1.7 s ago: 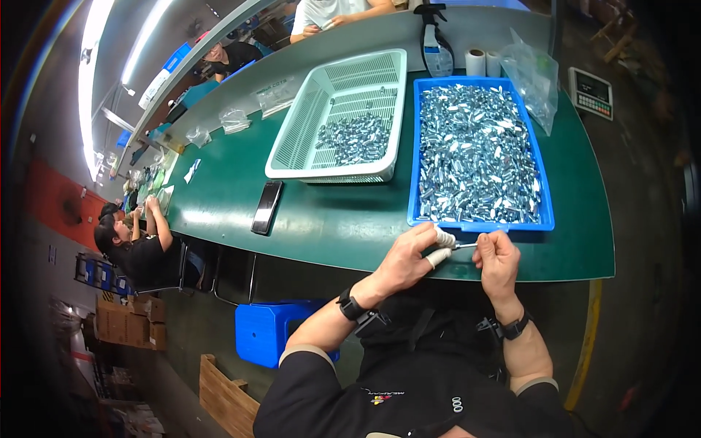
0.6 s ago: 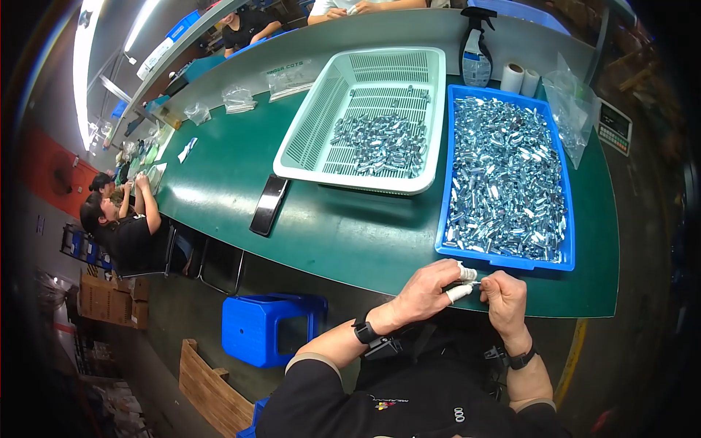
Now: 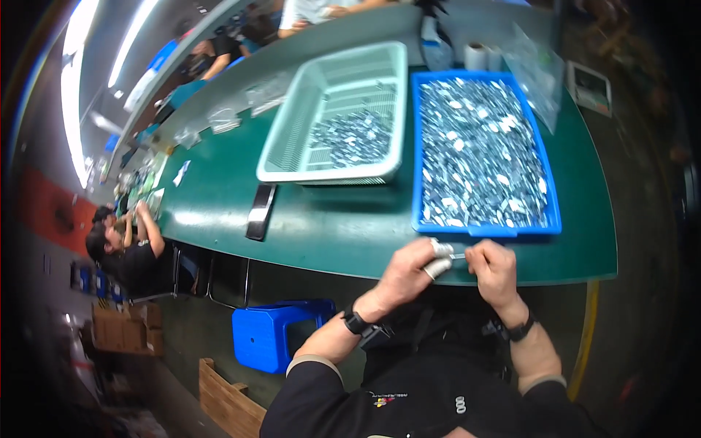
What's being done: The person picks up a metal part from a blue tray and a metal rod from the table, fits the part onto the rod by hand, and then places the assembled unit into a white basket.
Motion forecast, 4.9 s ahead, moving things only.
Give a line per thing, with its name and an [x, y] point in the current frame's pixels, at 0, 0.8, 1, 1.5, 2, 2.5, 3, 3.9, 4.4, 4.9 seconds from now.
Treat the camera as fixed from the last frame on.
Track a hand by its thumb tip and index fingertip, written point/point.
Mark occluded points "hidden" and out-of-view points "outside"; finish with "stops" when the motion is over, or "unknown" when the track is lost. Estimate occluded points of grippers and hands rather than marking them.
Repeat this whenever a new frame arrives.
thin metal rod: [461, 256] [458, 251] [465, 246] [468, 245] [468, 249] [467, 250] [476, 238] [468, 238] [473, 238] [471, 243]
small silver metal part: hidden hidden hidden [448, 243] [455, 246] [461, 250] hidden hidden hidden hidden
left hand: [446, 264]/[447, 251] [433, 189]/[429, 176] [440, 202]/[440, 190] [444, 251]/[450, 235] [451, 254]/[457, 240] [456, 256]/[456, 247] [381, 164]/[377, 144] [437, 213]/[437, 195] [444, 235]/[442, 222] [455, 248]/[452, 239]
right hand: [468, 249]/[473, 260] [478, 246]/[478, 258] [483, 245]/[482, 253] [488, 243]/[485, 250] [480, 243]/[480, 261] [472, 244]/[470, 253] [496, 236]/[486, 245] [489, 238]/[480, 247] [494, 238]/[485, 245] [485, 240]/[480, 246]

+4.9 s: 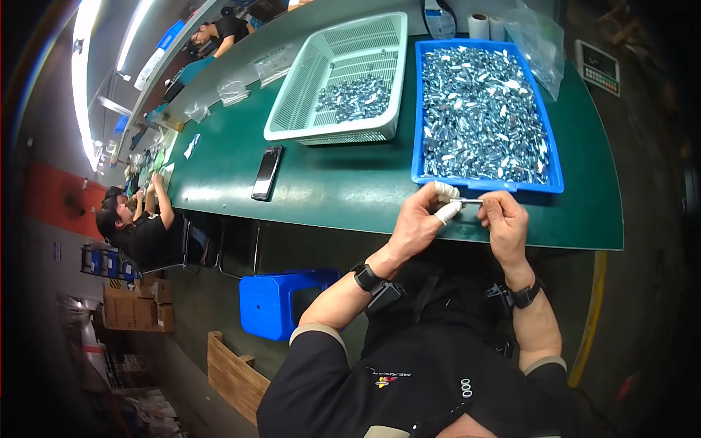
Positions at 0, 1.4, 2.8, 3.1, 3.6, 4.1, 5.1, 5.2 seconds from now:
thin metal rod: [472, 200] [469, 207] [479, 191] [479, 191] [473, 199] [470, 197] [482, 186] [481, 187]
left hand: [456, 205]/[454, 196] [459, 214]/[458, 206] [452, 180]/[455, 166] [455, 196]/[460, 182] [449, 199]/[458, 190] [451, 140]/[441, 128] [446, 182]/[449, 171] [447, 189]/[450, 178]
right hand: [487, 196]/[481, 204] [475, 204]/[480, 214] [500, 194]/[495, 199] [496, 192]/[493, 197] [485, 194]/[482, 213] [492, 194]/[486, 211] [501, 192]/[493, 196] unknown

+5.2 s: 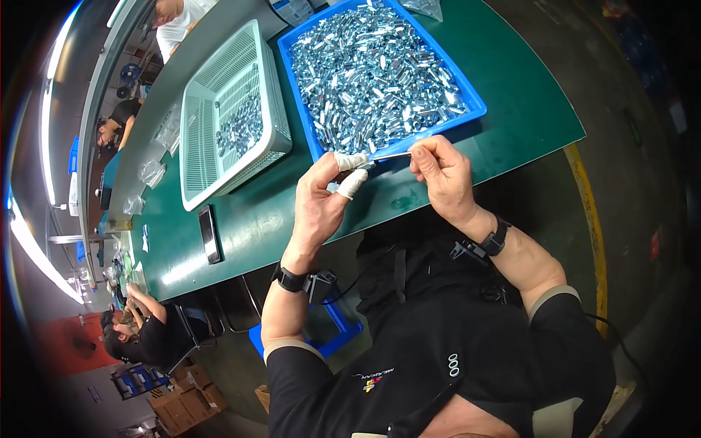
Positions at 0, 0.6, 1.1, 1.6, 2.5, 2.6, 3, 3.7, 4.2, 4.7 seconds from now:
small silver metal part: [367, 164] [380, 172] hidden hidden hidden hidden hidden hidden hidden hidden
left hand: [361, 176]/[359, 162] [378, 181]/[375, 167] [274, 145]/[263, 129] [340, 117]/[344, 104] [366, 170]/[369, 156] [332, 158]/[332, 144] [313, 106]/[306, 94] [361, 165]/[361, 150] [372, 170]/[375, 157] [298, 144]/[293, 132]

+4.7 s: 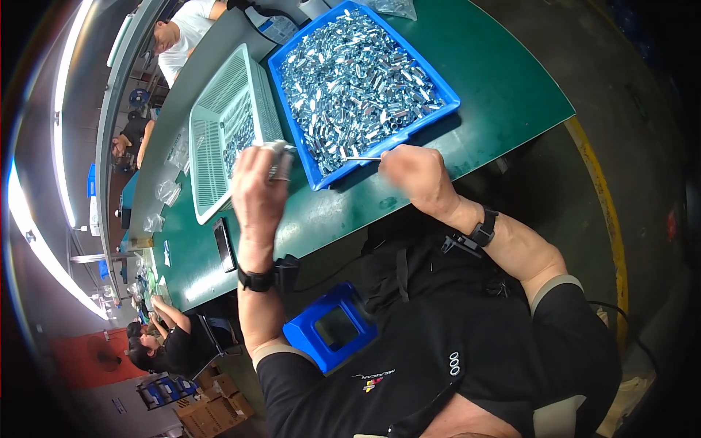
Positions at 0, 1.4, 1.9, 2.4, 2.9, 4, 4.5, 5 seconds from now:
thin metal rod: [364, 159] [366, 162] [372, 161] [367, 163] [370, 163] [371, 162] [374, 166] [379, 171]
small silver metal part: hidden hidden hidden hidden hidden [348, 165] [361, 167] [372, 174]
left hand: [287, 156]/[281, 145] [335, 167]/[332, 155] [355, 170]/[350, 157] [246, 156]/[239, 147] [343, 159]/[344, 146] [345, 175]/[335, 167] [360, 175]/[350, 167] [367, 181]/[361, 172]

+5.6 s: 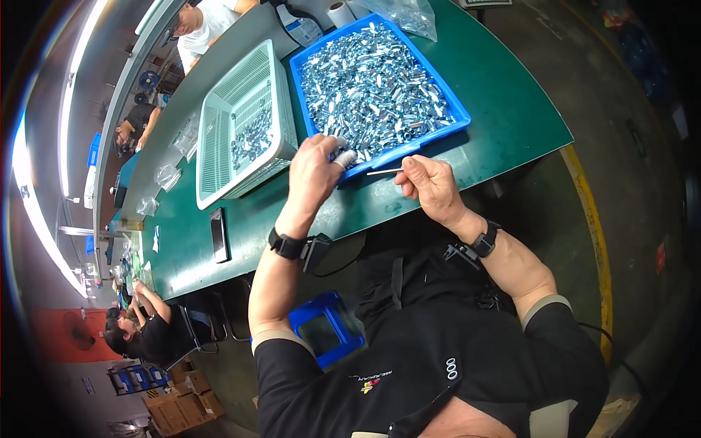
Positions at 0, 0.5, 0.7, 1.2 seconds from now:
small silver metal part: hidden [356, 154] [368, 159] [369, 168]
left hand: [347, 154]/[337, 142] [352, 160]/[348, 146] [367, 167]/[362, 155] [367, 169]/[365, 162]

